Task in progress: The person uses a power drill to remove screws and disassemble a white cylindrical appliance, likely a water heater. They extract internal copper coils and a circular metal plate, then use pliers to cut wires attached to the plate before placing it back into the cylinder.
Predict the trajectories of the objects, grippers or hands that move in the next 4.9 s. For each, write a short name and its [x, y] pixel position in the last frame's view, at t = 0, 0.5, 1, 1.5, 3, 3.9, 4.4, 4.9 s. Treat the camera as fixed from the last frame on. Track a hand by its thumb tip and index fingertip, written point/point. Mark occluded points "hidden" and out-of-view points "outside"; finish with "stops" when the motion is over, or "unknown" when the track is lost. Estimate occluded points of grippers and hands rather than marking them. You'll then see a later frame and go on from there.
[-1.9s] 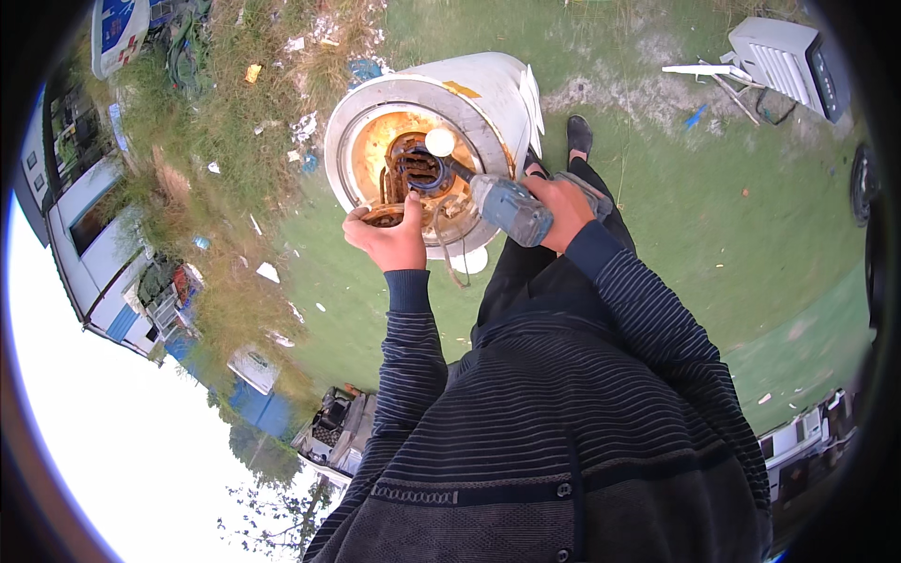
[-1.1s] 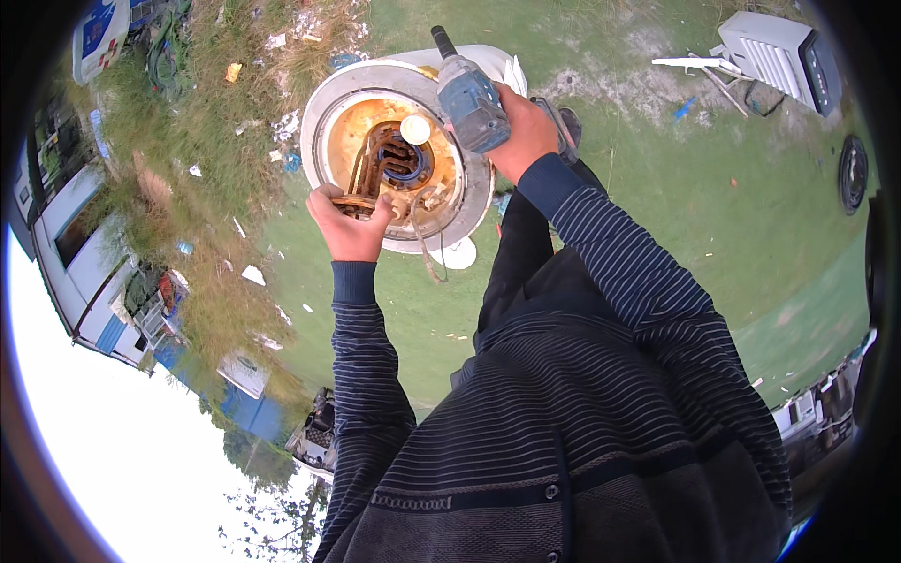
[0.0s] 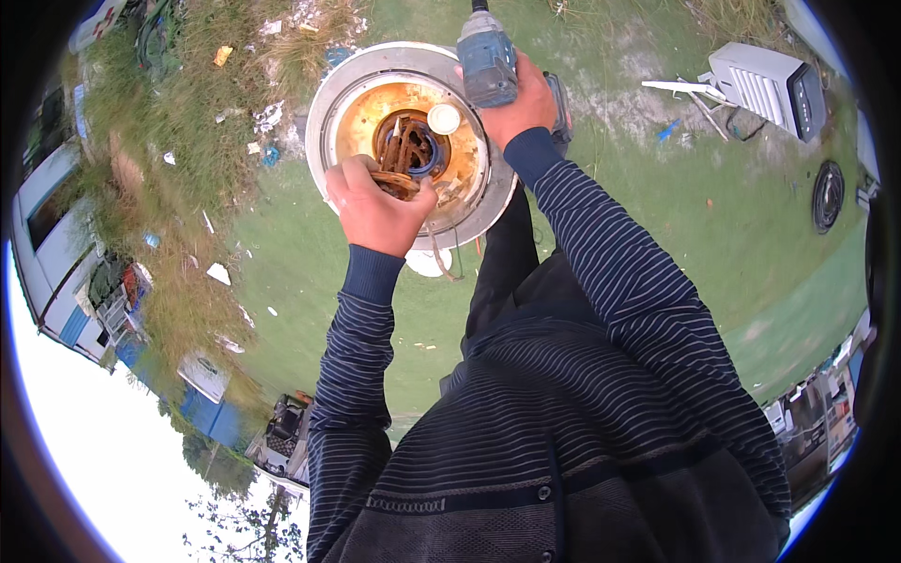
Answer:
blue-grey cordless impact wrench: [491, 68] [499, 72] [498, 72] [494, 67] [503, 67] [598, 55] [692, 163] [675, 159]
rusty copper heating element: [397, 160] [395, 178] [384, 173] [407, 154] [315, 245] [352, 373] [380, 361] [372, 362]
left hand: [414, 182]/[370, 168] [415, 190]/[371, 166] [407, 193]/[362, 165] [413, 176]/[371, 151] [246, 289]/[225, 273] [368, 420]/[367, 414] [395, 405]/[399, 392] [391, 402]/[393, 396]
right hand: [469, 82]/[501, 53] [471, 80]/[510, 60] [468, 82]/[508, 61] [476, 83]/[506, 57] [474, 75]/[509, 61] [575, 70]/[585, 56] [679, 188]/[696, 168] [664, 189]/[677, 169]

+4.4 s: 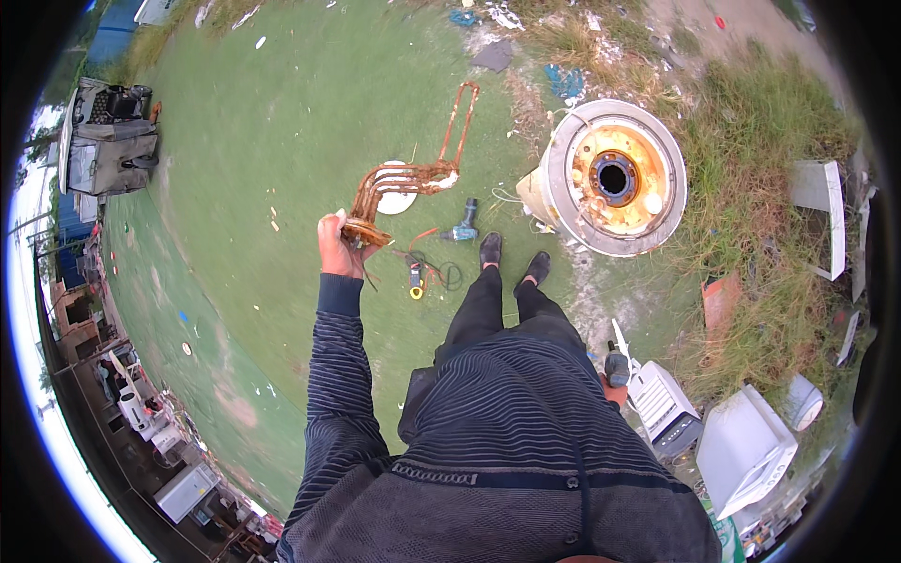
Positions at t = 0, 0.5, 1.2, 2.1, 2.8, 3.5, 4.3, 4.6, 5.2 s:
blue-grey cordless impact wrench: [617, 369] [616, 356] [608, 354] hidden hidden hidden [569, 363] [582, 359] [596, 396]
rusty copper heating element: [408, 177] [400, 168] [386, 162] [355, 101] [422, 129] stops
short white cable: [524, 205] [524, 205] [524, 205] [524, 205] [524, 205] [524, 205] [524, 205] [570, 205] [590, 178]
left hand: [337, 211]/[344, 211] [327, 205]/[327, 204] [311, 207]/[312, 202] [261, 164]/[273, 158] [378, 215]/[357, 217] [389, 250]/[380, 246] [449, 233]/[446, 218] [558, 227]/[570, 216] [603, 146]/[593, 142]
right hand: [598, 369]/[611, 374] [594, 360]/[606, 362] [586, 357]/[597, 362] unknown

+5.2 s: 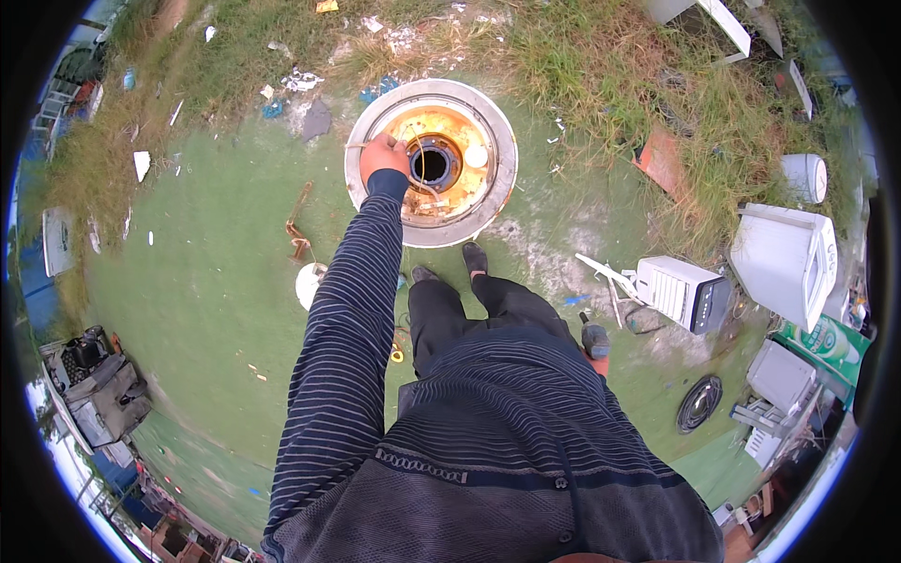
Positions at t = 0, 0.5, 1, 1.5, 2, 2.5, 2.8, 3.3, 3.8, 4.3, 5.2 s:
blue-grey cordless impact wrench: [595, 341] [591, 331] [595, 334] [592, 333] [600, 341] [595, 335] [592, 336] [590, 332] [591, 334] [590, 325] [594, 321]
left hand: [404, 145]/[394, 150] [414, 166]/[413, 158] [420, 162]/[416, 161] [429, 172]/[429, 165] [339, 145]/[355, 153] [373, 161]/[365, 158] [416, 185]/[397, 183] [413, 183]/[393, 182] [414, 203]/[408, 198] [408, 206]/[409, 202] [344, 200]/[338, 191]

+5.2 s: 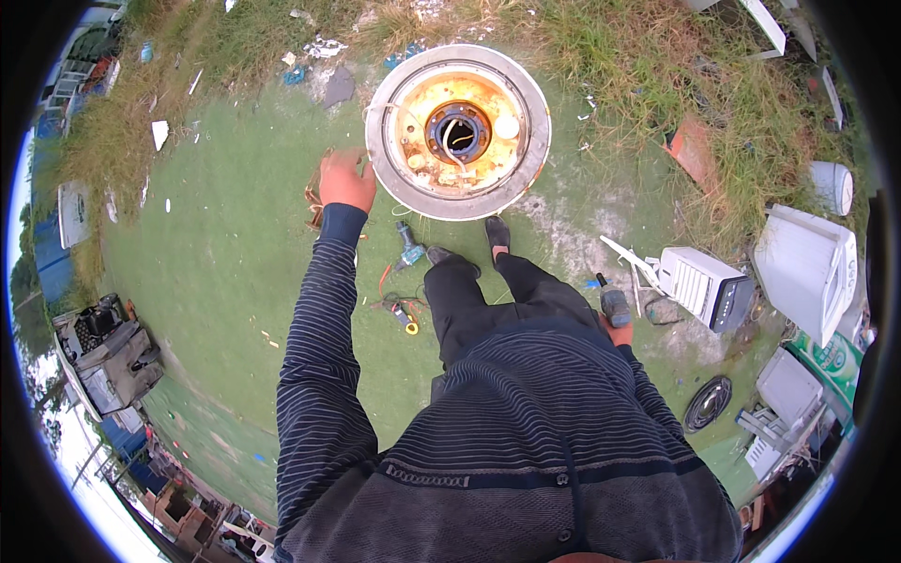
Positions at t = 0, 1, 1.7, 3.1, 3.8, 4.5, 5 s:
blue-grey cordless impact wrench: [615, 307] [612, 309] [610, 310] [618, 311] [601, 269] [442, 269] [388, 250]
left hand: [363, 165]/[357, 155] [417, 164]/[411, 164] [459, 126]/[441, 104] [469, 148]/[468, 147] [432, 298]/[434, 293] [419, 368]/[425, 368] [380, 315]/[383, 314]
right hand: [595, 314]/[610, 311] [591, 316]/[605, 312] [590, 315]/[600, 314] [597, 317]/[611, 313] [588, 285]/[600, 278] [447, 276]/[444, 262] [390, 248]/[381, 247]

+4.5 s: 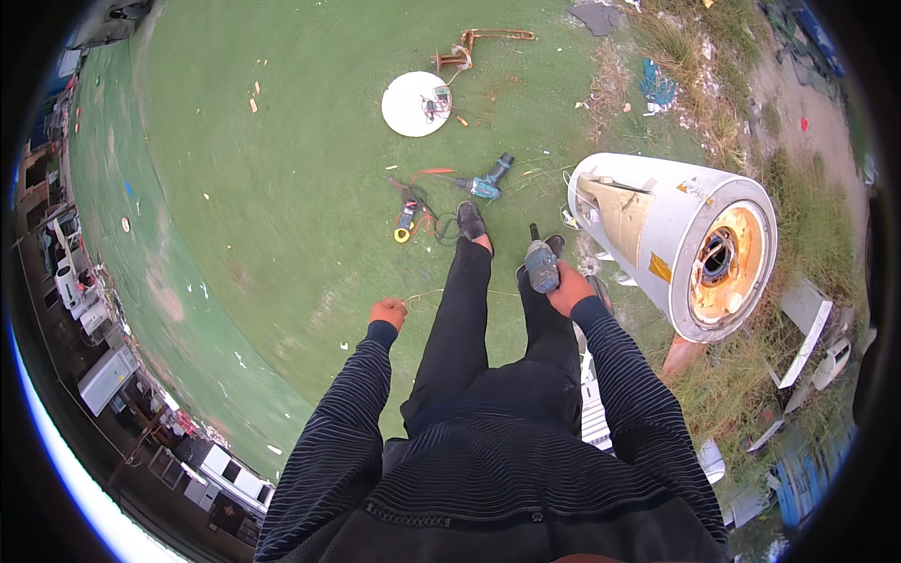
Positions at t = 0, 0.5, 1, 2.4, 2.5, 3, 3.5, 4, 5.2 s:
blue-grey cordless impact wrench: [545, 269] [469, 161] [463, 144] stops
round white cover plate with wiring: [417, 104] [417, 104] [417, 104] [364, 171] [364, 173] [348, 187] [347, 187] [348, 173] [350, 172]
large black-handled scissors: [410, 194] [410, 194] [410, 194] hidden hidden hidden [436, 195] [458, 184] [424, 148]
left hand: [401, 301]/[404, 305] [400, 203]/[401, 204] [403, 146]/[402, 149] [380, 201]/[367, 204] [380, 201]/[367, 204] [374, 202]/[364, 209] [377, 202]/[368, 206] [379, 193]/[367, 196] [384, 188]/[371, 191]
right hand: [547, 283]/[552, 266] [483, 168]/[474, 156] [481, 143]/[477, 133] [509, 198]/[513, 199] [506, 193]/[511, 194] [423, 201]/[427, 196] [437, 208]/[449, 205] [462, 200]/[467, 191] [420, 158]/[424, 161]

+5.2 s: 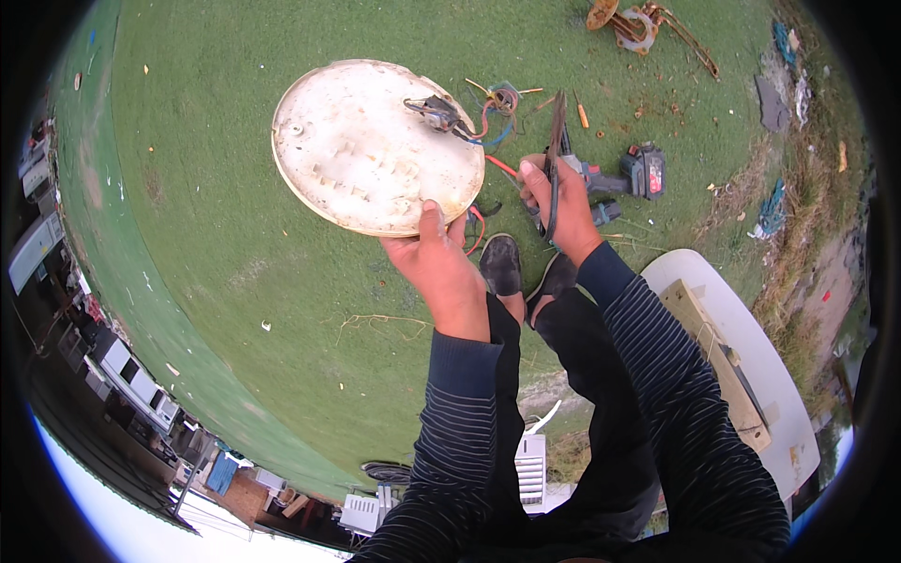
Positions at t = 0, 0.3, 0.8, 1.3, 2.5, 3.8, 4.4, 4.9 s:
round white cover plate with wiring: [377, 148] [378, 145] [374, 134] [379, 138] [397, 153] [400, 144] [414, 136] [442, 139]
large black-handled scissors: [553, 162] [556, 145] [554, 107] [562, 104] [529, 185] [537, 171] [549, 167] [573, 194]
left hand: [431, 203]/[396, 190] [430, 203]/[397, 191] [432, 198]/[398, 190] [432, 194]/[402, 186] [411, 202]/[388, 186] [406, 202]/[381, 184] [420, 196]/[391, 178] [424, 211]/[396, 185]
right hand: [523, 167]/[522, 172] [525, 150]/[522, 156] [513, 127]/[517, 123] [528, 112]/[534, 120] [532, 204]/[528, 185] [540, 193]/[510, 217] [541, 193]/[559, 209] [577, 225]/[546, 242]

